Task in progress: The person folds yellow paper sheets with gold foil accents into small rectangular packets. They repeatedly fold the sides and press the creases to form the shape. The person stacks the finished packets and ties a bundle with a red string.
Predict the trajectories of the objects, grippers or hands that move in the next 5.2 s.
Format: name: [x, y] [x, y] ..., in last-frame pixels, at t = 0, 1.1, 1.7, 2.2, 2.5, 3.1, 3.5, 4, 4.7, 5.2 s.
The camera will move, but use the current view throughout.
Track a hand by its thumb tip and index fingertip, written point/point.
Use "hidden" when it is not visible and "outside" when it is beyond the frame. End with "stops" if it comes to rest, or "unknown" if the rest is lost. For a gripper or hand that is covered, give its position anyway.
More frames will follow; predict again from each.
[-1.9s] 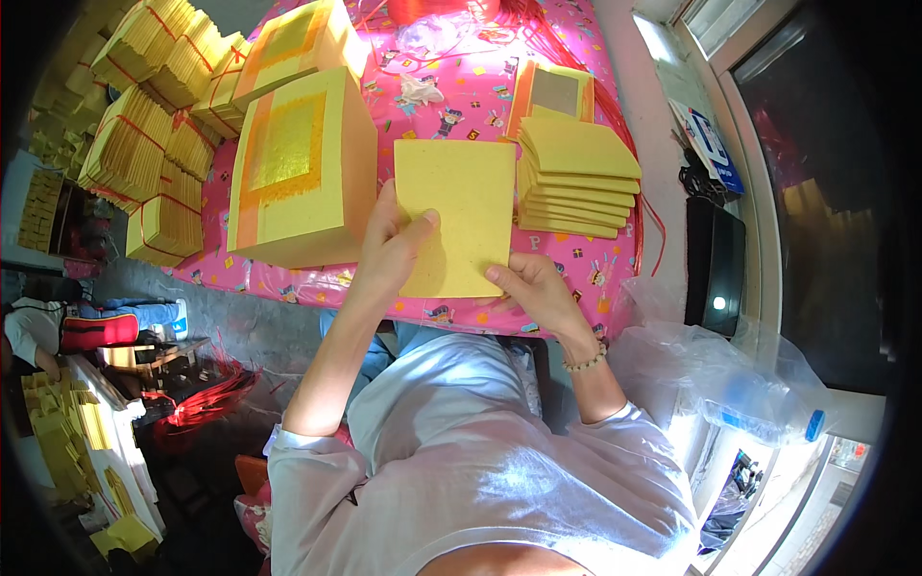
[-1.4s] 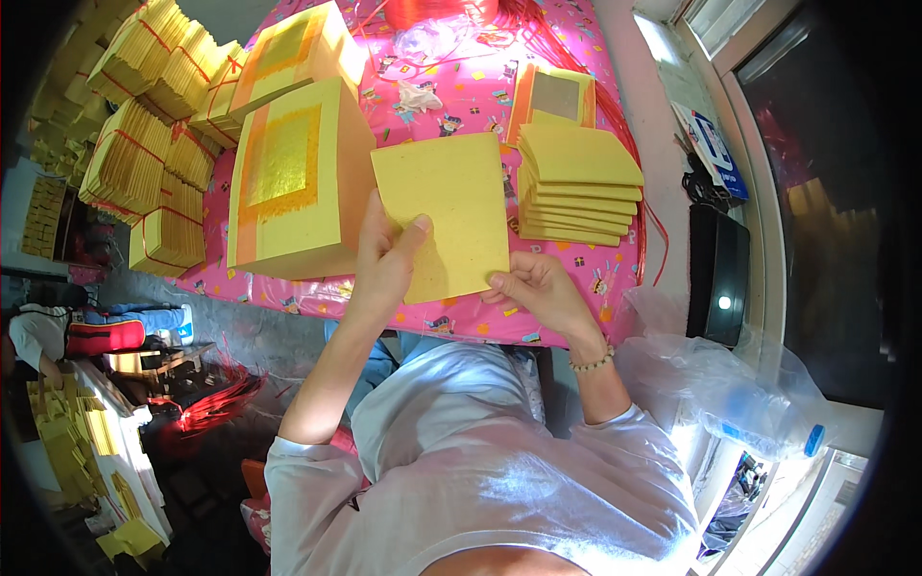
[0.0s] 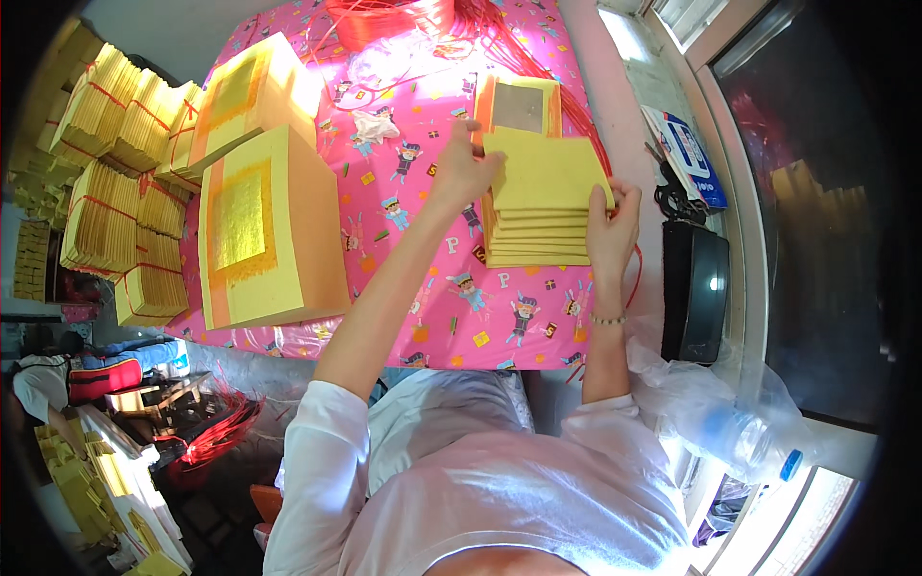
folded yellow paper packet: [545, 173] [543, 209] [550, 197] stops
yellow paper sheets with gold foil: [245, 228] [245, 228] [245, 228] [245, 228] [248, 230] [254, 226] [254, 224] [256, 223] [246, 206] [234, 232]
left hand: [500, 156]/[475, 128] [506, 197]/[492, 171] [484, 230]/[478, 196] [290, 333]/[274, 316] [260, 325]/[234, 298] [251, 320]/[226, 288] [251, 319]/[225, 288] [251, 319]/[225, 287] [237, 281]/[227, 258] [183, 302]/[183, 277]
right hand: [597, 190]/[610, 187] [570, 224]/[573, 207] [586, 210]/[587, 192] [342, 303]/[332, 279] [308, 304]/[297, 278] [297, 285]/[307, 277] [294, 282]/[304, 276] [295, 280]/[308, 273] [263, 272]/[268, 248] [236, 271]/[237, 163]

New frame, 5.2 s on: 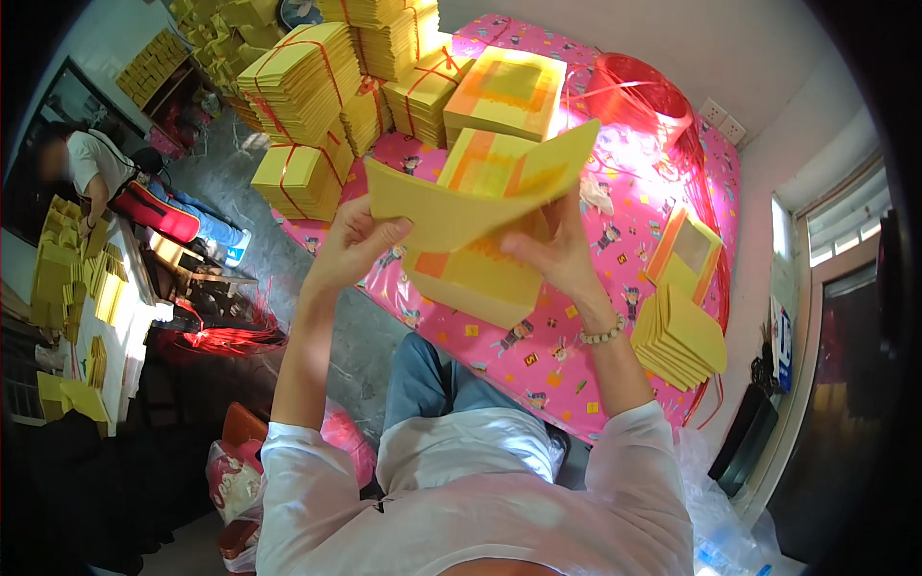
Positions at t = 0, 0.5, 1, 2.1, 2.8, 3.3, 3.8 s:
yellow paper sheets with gold foil: [478, 202] [511, 199] [503, 194] [475, 151] [482, 126] [480, 108] [482, 105]
left hand: [406, 225]/[420, 204] [460, 211]/[450, 180] [468, 210]/[469, 175] [443, 99]/[472, 114] [451, 94]/[466, 91] [436, 97]/[451, 82] [441, 85]/[458, 79]
right hand: [500, 243]/[544, 158] [492, 245]/[501, 175] [493, 239]/[506, 188] [500, 134]/[495, 144] [495, 126]/[505, 118] [485, 134]/[508, 106] [495, 131]/[510, 114]

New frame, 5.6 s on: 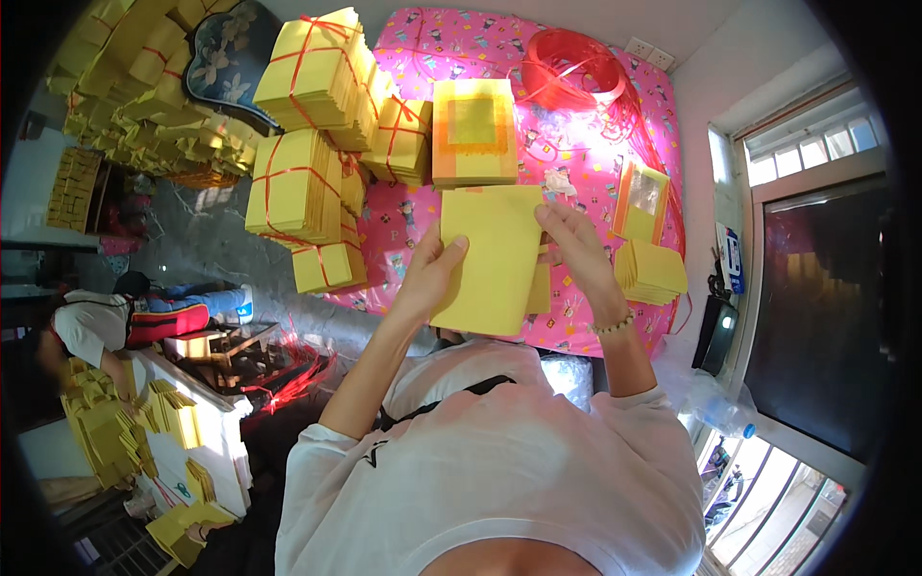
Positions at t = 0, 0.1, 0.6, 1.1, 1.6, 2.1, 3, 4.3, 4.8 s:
yellow paper sheets with gold foil: [487, 259] [482, 261] [461, 261] [449, 252] [441, 236] [431, 234] [410, 289] [422, 257] [412, 270]
crumpled white tissue: [558, 183] [558, 183] [558, 183] [558, 183] [558, 183] [558, 183] [647, 194] [651, 215] [651, 215]
left hand: [466, 239]/[471, 216] [460, 236]/[466, 216] [446, 234]/[452, 219] [423, 231]/[427, 215] [404, 222]/[404, 202] [376, 246]/[382, 234] [404, 290]/[400, 281] [428, 250]/[430, 236] [420, 285]/[420, 278]
right hand: [533, 213]/[522, 216] [524, 230]/[512, 237] [500, 245]/[494, 256] [480, 260]/[474, 271] [477, 276]/[471, 284] [544, 199]/[543, 197] [665, 218]/[673, 217] [529, 268]/[532, 230] [506, 265]/[509, 231]

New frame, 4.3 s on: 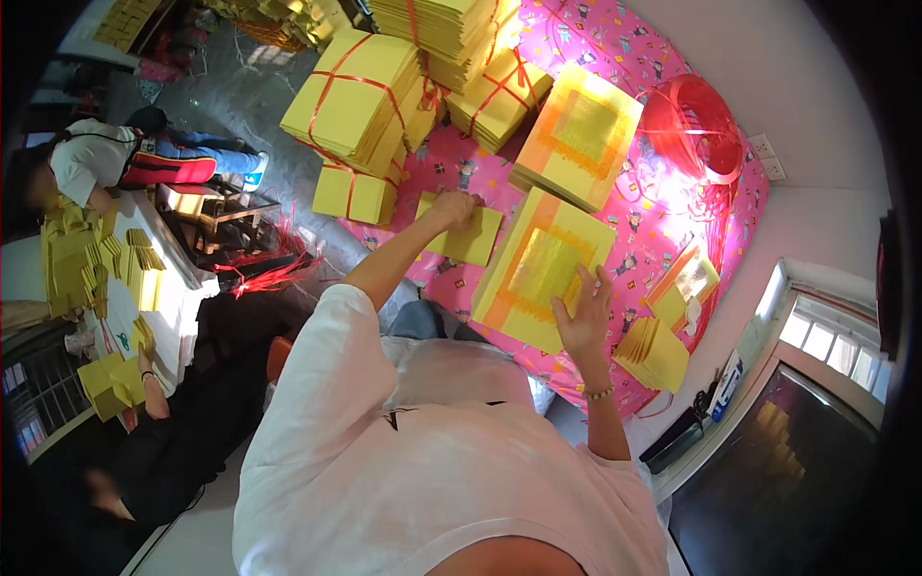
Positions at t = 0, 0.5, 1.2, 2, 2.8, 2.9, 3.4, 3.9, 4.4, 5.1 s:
yellow paper sheets with gold foil: [460, 229] [444, 238] [437, 236] [299, 222] hidden hidden hidden hidden hidden hidden
left hand: [467, 217]/[474, 202] [442, 248]/[444, 240] [431, 262]/[434, 263] [273, 201]/[282, 190] [227, 68]/[237, 59] [217, 48]/[228, 40] unknown
right hand: [559, 300]/[584, 267] [542, 289]/[564, 261] [444, 270]/[459, 240] [272, 166]/[266, 144] [235, 53]/[234, 49] [227, 31]/[225, 28] unknown

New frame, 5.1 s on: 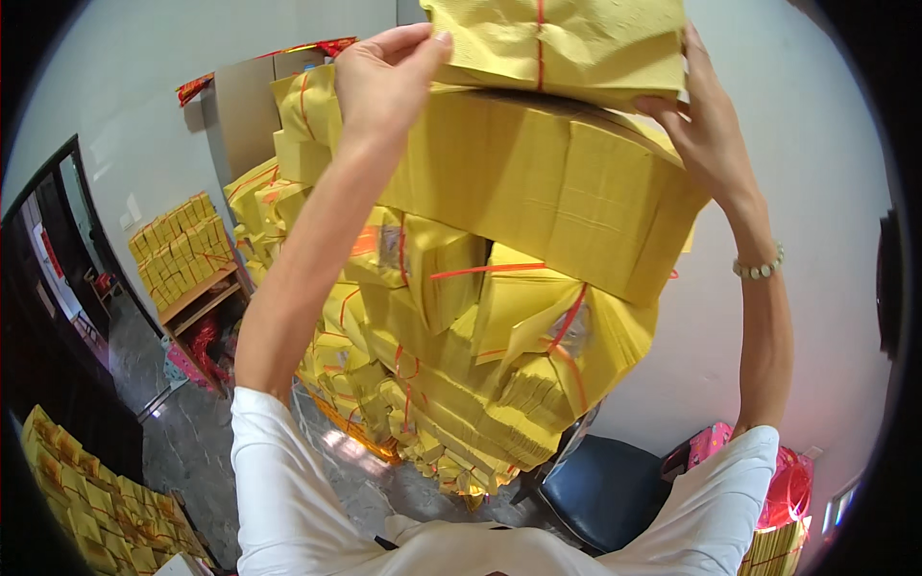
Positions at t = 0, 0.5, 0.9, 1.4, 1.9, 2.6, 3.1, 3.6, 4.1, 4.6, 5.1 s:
large tied bundle of silver-foil yellow paper: [555, 43] [575, 56] [564, 50] [561, 58] [492, 75] [472, 128] [436, 147] [447, 161] [411, 243] [489, 458] [538, 555]
left hand: [453, 42]/[438, 33] [546, 38]/[491, 28] [586, 47]/[534, 36] outside [315, 98]/[159, 24] [855, 359]/[785, 42] outside/[253, 257] [342, 382]/[393, 292] unknown
right hand: [647, 102]/[681, 27] [736, 106]/[684, 91] [733, 101]/[687, 86] unknown

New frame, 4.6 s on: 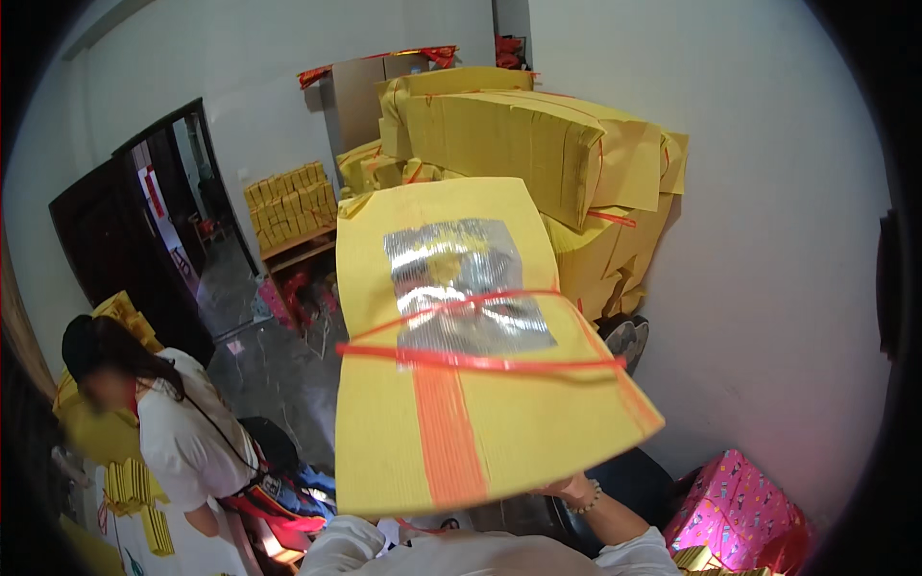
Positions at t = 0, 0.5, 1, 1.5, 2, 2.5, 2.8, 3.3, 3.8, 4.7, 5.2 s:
large tied bundle of silver-foil yellow paper: [468, 346] [506, 421] [608, 518] outside hidden hidden hidden hidden hidden hidden hidden
right hand: [508, 484]/[522, 437] [522, 531]/[589, 458] outside/[636, 562] unknown

